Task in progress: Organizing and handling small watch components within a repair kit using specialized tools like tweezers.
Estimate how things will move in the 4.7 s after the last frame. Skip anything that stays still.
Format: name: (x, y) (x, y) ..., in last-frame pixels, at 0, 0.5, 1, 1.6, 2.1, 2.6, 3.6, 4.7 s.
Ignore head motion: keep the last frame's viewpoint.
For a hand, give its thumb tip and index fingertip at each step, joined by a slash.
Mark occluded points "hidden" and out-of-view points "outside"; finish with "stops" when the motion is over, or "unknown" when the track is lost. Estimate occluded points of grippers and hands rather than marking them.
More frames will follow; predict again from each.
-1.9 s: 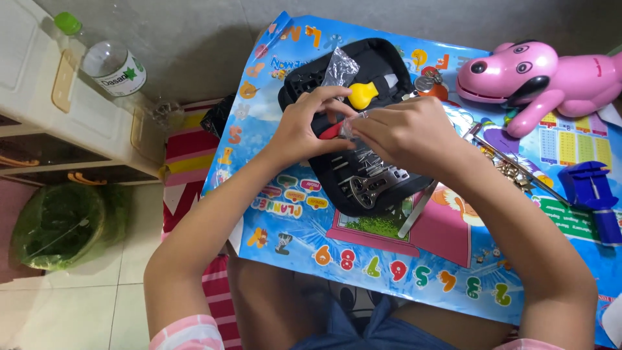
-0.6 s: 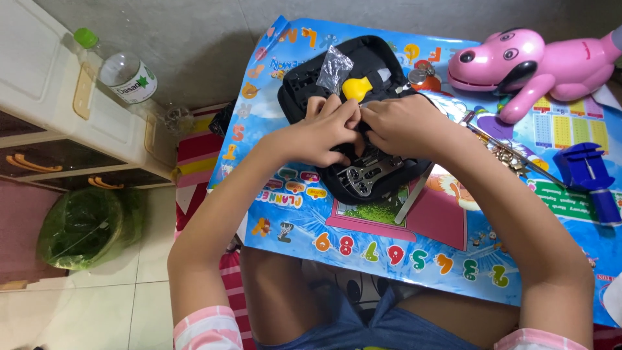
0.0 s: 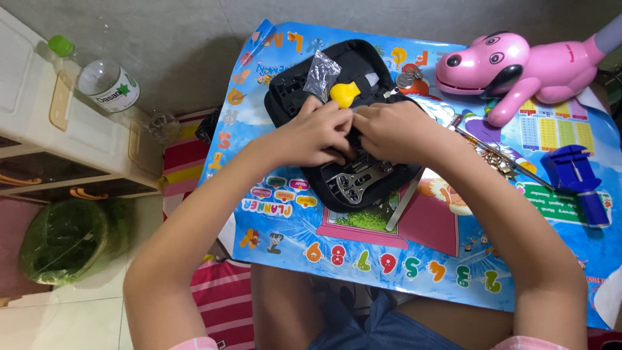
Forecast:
left hand: (346, 164)/(334, 155) (343, 158)/(343, 160) (343, 155)/(342, 162) (337, 158)/(343, 163) (333, 163)/(346, 166) (340, 166)/(344, 169) (334, 167)/(354, 164) (331, 177)/(329, 182)
right hand: (366, 136)/(367, 130) (360, 140)/(365, 132) (353, 138)/(364, 129) (356, 141)/(370, 135) (353, 144)/(363, 135) (352, 143)/(365, 136) (355, 152)/(369, 142) (364, 139)/(341, 123)

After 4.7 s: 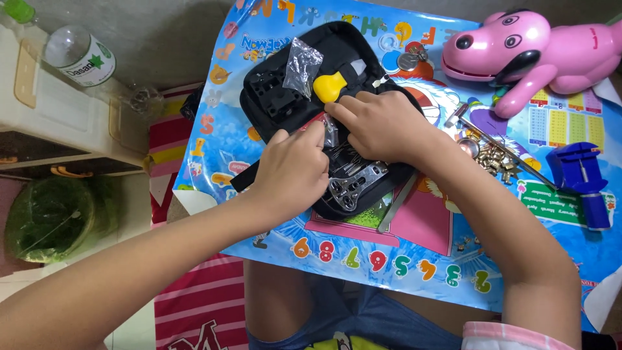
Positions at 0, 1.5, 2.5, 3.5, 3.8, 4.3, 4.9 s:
left hand: (321, 168)/(318, 173) (319, 172)/(328, 171) (324, 153)/(329, 160) (316, 160)/(343, 161) (319, 165)/(339, 163) (325, 172)/(330, 165) (335, 168)/(329, 166)
right hand: (359, 126)/(335, 107) (362, 124)/(336, 107) (360, 129)/(336, 107) (353, 128)/(346, 117) (358, 127)/(338, 111) stops

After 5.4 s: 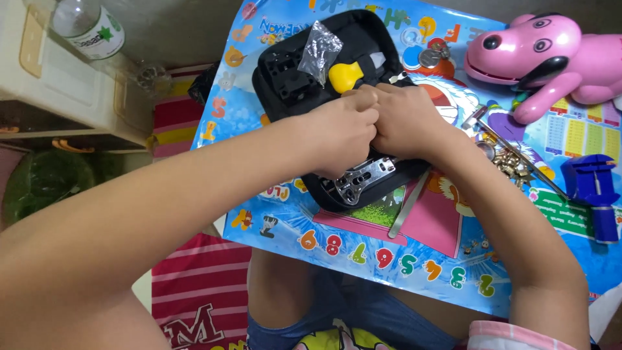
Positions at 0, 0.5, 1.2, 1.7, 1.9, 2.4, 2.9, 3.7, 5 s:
small clear plastic bag of metal pins: hidden hidden (353, 120) hidden hidden hidden (354, 121) (350, 133) (319, 136)
left hand: (343, 151)/(347, 149) (343, 137)/(340, 152) (345, 142)/(341, 152) (339, 157)/(340, 161) (343, 161)/(341, 165) (345, 152)/(347, 159) (340, 170)/(341, 161) (325, 168)/(336, 161) (320, 158)/(317, 163)
right hand: (374, 119)/(369, 109) (376, 121)/(362, 100) (377, 122)/(355, 98) (369, 120)/(362, 107) (370, 121)/(358, 106) (370, 121)/(353, 101) (376, 125)/(352, 104) (373, 125)/(356, 104) (368, 126)/(343, 102)

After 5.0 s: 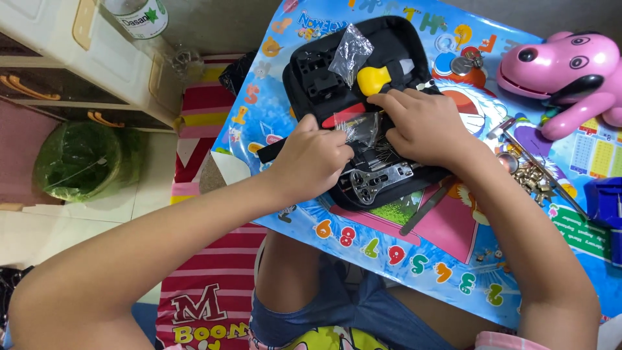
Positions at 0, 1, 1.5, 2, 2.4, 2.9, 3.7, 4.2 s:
left hand: (347, 152)/(344, 157) (346, 158)/(346, 163) (348, 160)/(342, 165) (343, 159)/(339, 162) (352, 149)/(355, 154) (345, 149)/(350, 159) (333, 158)/(332, 159) (339, 160)/(336, 164)

